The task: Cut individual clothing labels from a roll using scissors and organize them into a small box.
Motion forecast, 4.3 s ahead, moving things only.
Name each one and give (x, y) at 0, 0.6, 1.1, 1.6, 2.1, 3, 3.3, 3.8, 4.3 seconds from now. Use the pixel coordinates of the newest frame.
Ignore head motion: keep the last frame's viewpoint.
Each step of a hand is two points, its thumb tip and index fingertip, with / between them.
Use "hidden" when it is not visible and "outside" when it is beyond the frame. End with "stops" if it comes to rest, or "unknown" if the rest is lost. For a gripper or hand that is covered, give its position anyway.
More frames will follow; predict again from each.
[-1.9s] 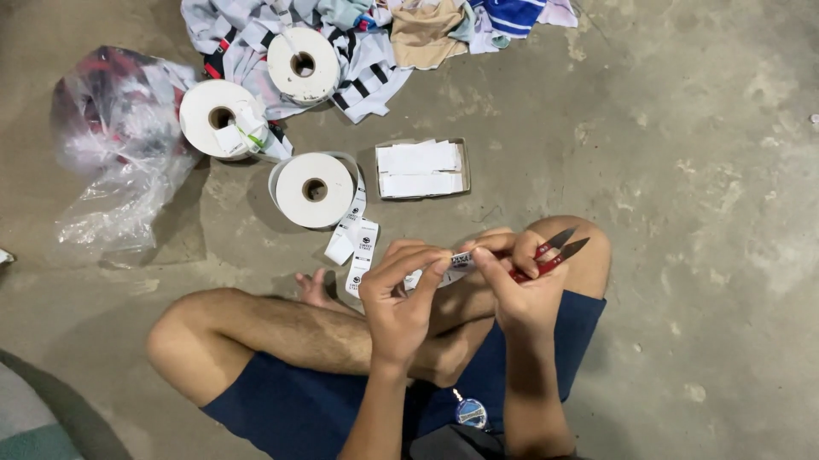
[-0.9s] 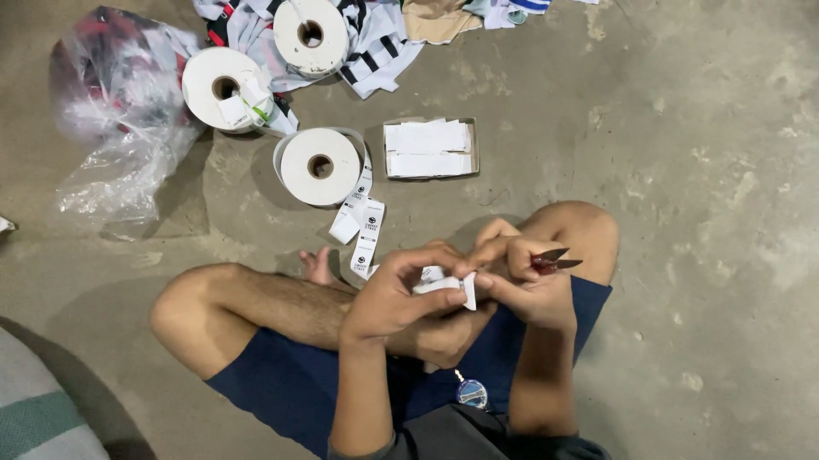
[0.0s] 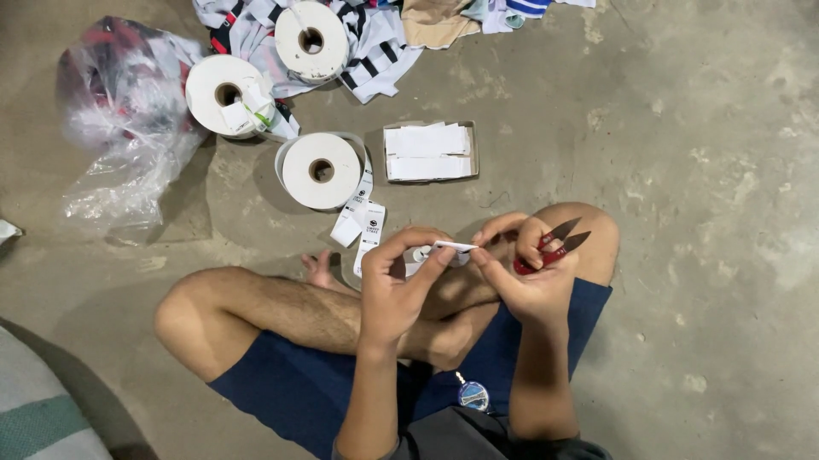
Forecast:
red thread snips: (552, 247) (491, 233) (490, 246) stops
printed white label strip: (371, 230) (362, 215) (364, 217) (367, 219) (371, 224) stops
left hand: (457, 251)/(451, 245) (411, 228)/(413, 219) (418, 235)/(417, 223) (423, 236)/(419, 224) (430, 243)/(426, 232) (431, 250)/(427, 242) (430, 250)/(424, 240) (437, 252)/(431, 243) (436, 247)/(428, 237)
right hand: (467, 253)/(524, 273) (476, 235)/(475, 211) (469, 249)/(485, 226) (473, 249)/(485, 224) (475, 247)/(485, 227) (475, 251)/(489, 236) (474, 250)/(486, 238) (474, 253)/(486, 240) (474, 251)/(488, 233)

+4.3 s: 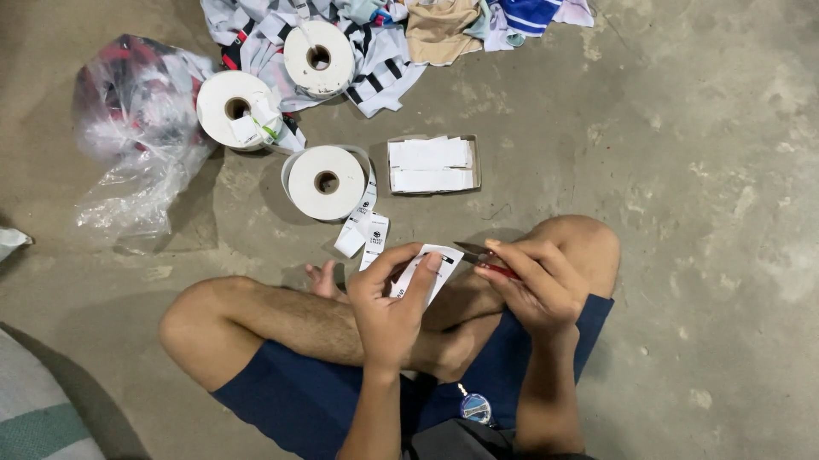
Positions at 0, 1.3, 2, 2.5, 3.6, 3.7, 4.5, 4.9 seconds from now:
red thread snips: (489, 261) (493, 233) (488, 253) (488, 253) (494, 259) (494, 259) (492, 263) (490, 265)
left hand: (438, 258)/(430, 248) (422, 234)/(425, 232) (409, 233)/(409, 235) (414, 233)/(413, 233) (441, 250)/(428, 246) (442, 251)/(428, 246) (447, 253)/(439, 256) (449, 256)/(438, 256)
right hand: (475, 262)/(489, 244) (494, 240)/(478, 225) (469, 259)/(483, 236) (468, 256)/(483, 236) (471, 257)/(486, 243) (470, 258)/(485, 243) (470, 261)/(487, 248) (475, 266)/(485, 255)

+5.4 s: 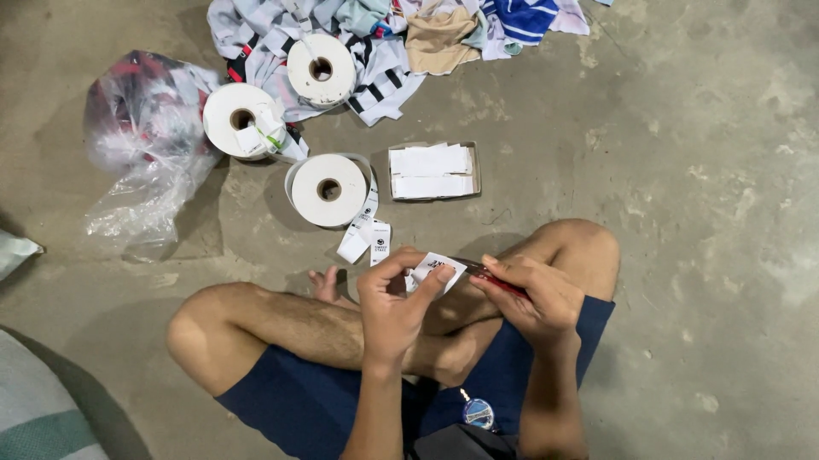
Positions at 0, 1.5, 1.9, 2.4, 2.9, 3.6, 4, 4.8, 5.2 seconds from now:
red thread snips: (493, 277) (441, 228) (444, 222) (459, 215) (458, 209) (467, 208) (476, 192) (471, 144) (447, 152)
cut white clothing labels: hidden (413, 249) (414, 243) (424, 225) (427, 223) (424, 222) (425, 222) (427, 158) (417, 154)
left hand: (453, 268)/(445, 265) (413, 235)/(416, 246) (414, 230)/(417, 244) (424, 233)/(417, 226) (422, 226)/(419, 230) (412, 228)/(411, 225) (413, 230)/(409, 223) stops
right hand: (474, 274)/(483, 265) (426, 232)/(427, 235) (428, 224)/(429, 231) (438, 212)/(438, 217) (433, 208)/(439, 218) (438, 214)/(447, 216) (443, 199)/(453, 197) (453, 149)/(460, 156) (443, 157)/(446, 151)

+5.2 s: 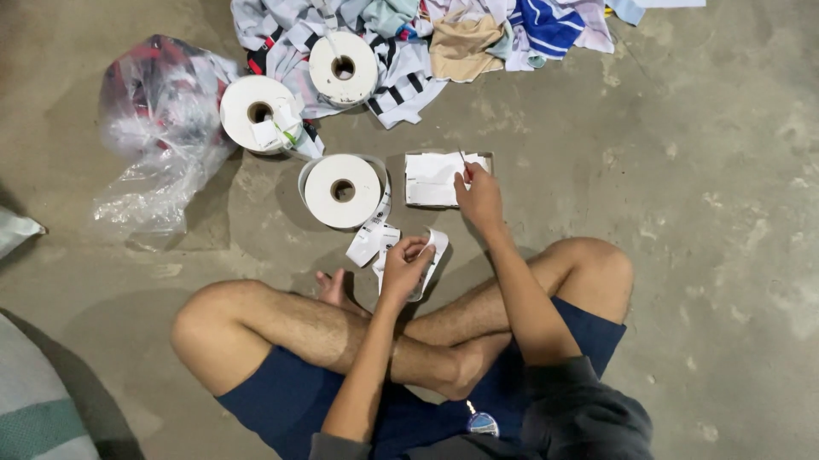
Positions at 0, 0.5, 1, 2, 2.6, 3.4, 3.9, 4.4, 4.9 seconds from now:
red thread snips: (466, 170) (490, 230) (497, 225) (480, 231) (521, 221) (553, 284) (557, 291) (565, 289) (567, 292)
printed white label strip: (386, 244) (388, 247) (389, 248) (389, 244) (379, 239) (405, 258) stops
left hand: (434, 249)/(430, 242) (441, 250)/(437, 237) (449, 258)/(449, 251) (436, 251)/(424, 224) (454, 232)/(446, 226) (470, 272)/(473, 269) (472, 280)/(472, 274) (480, 285)/(477, 277) (478, 281)/(479, 275)
right hand: (462, 174)/(465, 169) (454, 228)/(473, 244) (458, 221)/(486, 238) (445, 237)/(466, 247) (461, 222)/(508, 242) (476, 277)/(530, 305) (485, 280)/(534, 309) (493, 273)/(538, 307) (497, 273)/(538, 307)

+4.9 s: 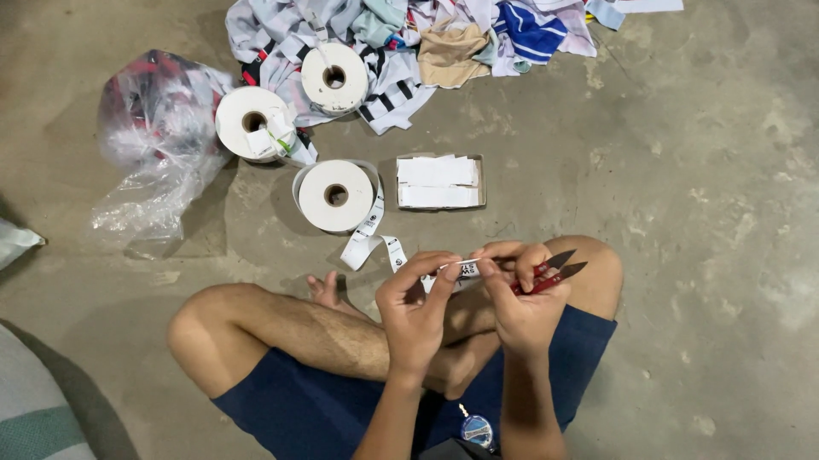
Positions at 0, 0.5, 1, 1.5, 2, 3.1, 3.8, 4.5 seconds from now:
red thread snips: (548, 273) (555, 271) (551, 270) (559, 275) (554, 276) (550, 281) (556, 287) (584, 287)
printed white label strip: (392, 247) (395, 246) (397, 244) (397, 242) (395, 242) (391, 247) (392, 251) (373, 273)
left hand: (460, 263)/(461, 257) (462, 263)/(463, 255) (456, 266)/(457, 264) (455, 266)/(461, 264) (454, 267)/(458, 263) (462, 274)/(462, 268) (464, 271)/(461, 267) (485, 263)/(483, 257)
right hand: (480, 258)/(521, 289) (491, 252)/(528, 286) (491, 260)/(521, 282) (489, 261)/(524, 284) (486, 263)/(522, 286) (482, 267)/(518, 291) (476, 273)/(527, 305) (500, 261)/(549, 302)

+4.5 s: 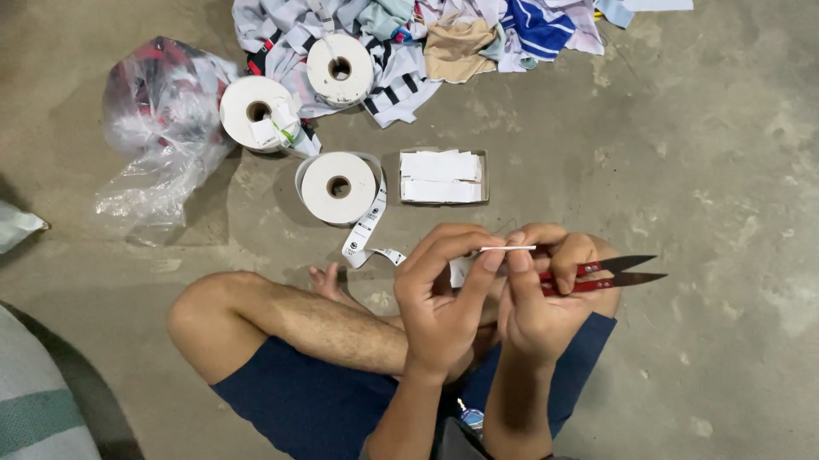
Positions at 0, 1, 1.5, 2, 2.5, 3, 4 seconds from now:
red thread snips: (599, 275) (562, 279) (563, 278) (566, 281) (565, 278) (565, 271) (553, 281)
left hand: (502, 246)/(499, 241) (471, 254)/(476, 253) (467, 257)/(472, 255) (467, 259)/(469, 256) (465, 254)/(470, 251) (465, 254)/(470, 251) (465, 260)/(470, 260)
right hand: (515, 247)/(562, 289) (490, 255)/(520, 287) (491, 257)/(524, 285) (496, 257)/(526, 286) (488, 259)/(531, 292) (491, 257)/(535, 288) (482, 262)/(523, 288)

